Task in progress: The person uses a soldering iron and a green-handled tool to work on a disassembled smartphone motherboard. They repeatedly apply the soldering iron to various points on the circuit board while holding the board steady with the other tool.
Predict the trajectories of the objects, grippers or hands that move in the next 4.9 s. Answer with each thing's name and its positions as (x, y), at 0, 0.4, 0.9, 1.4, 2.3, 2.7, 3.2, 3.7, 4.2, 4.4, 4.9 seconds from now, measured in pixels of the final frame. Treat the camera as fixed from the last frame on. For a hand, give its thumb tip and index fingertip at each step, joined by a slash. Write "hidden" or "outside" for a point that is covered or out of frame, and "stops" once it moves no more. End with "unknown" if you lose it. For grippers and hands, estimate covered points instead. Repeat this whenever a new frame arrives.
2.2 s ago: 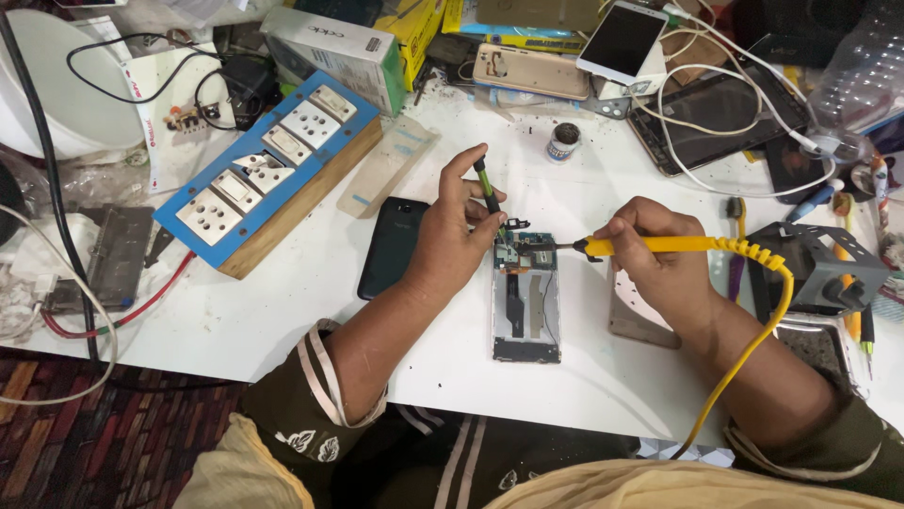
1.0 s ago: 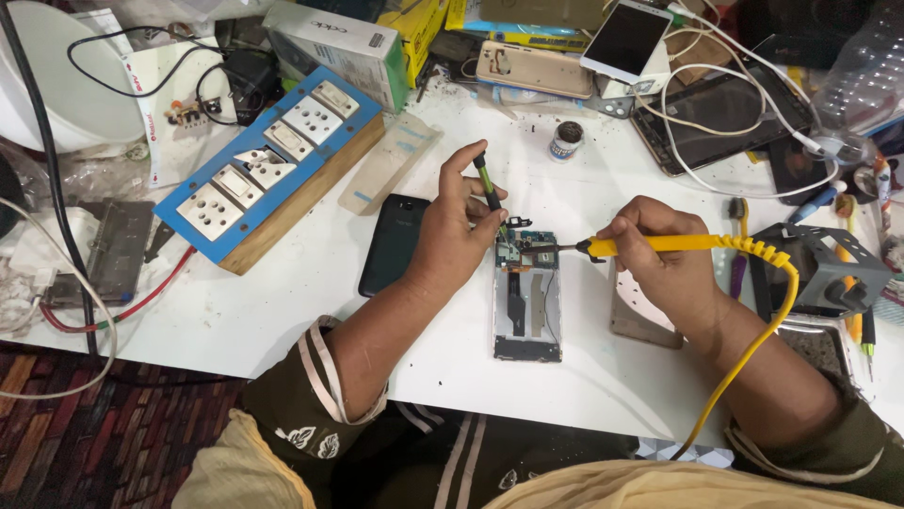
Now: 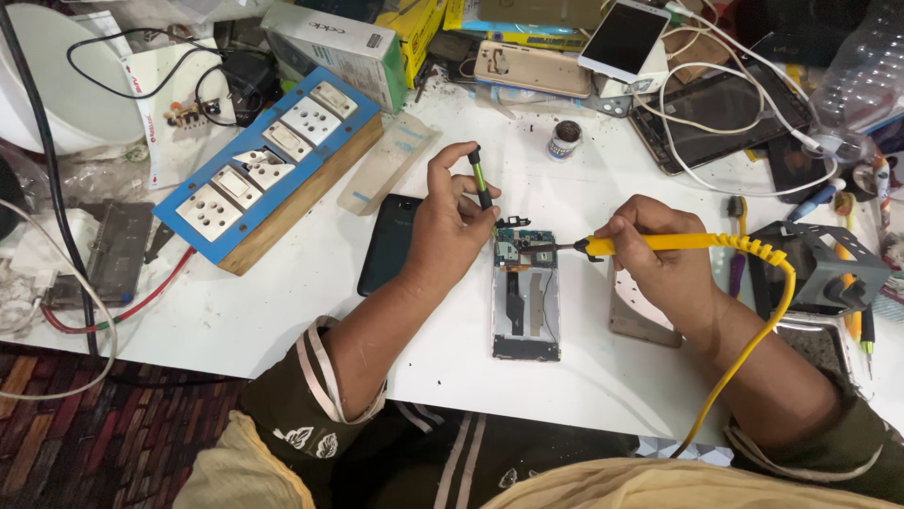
right hand: (611, 222)/(608, 241) (611, 222)/(607, 240) (611, 222)/(608, 240) (612, 220)/(608, 241) (625, 210)/(619, 227) (621, 212)/(616, 230) (618, 213)/(613, 232) stops

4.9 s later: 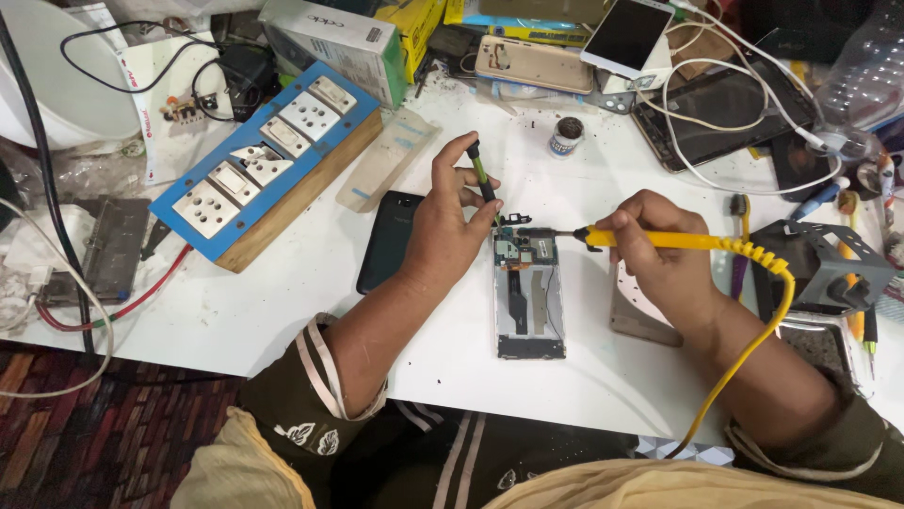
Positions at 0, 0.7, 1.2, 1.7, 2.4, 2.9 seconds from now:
right hand: (616, 215)/(610, 231) (604, 225)/(599, 240) (603, 225)/(598, 240) (602, 227)/(595, 240) (622, 212)/(617, 228) (619, 212)/(616, 231)

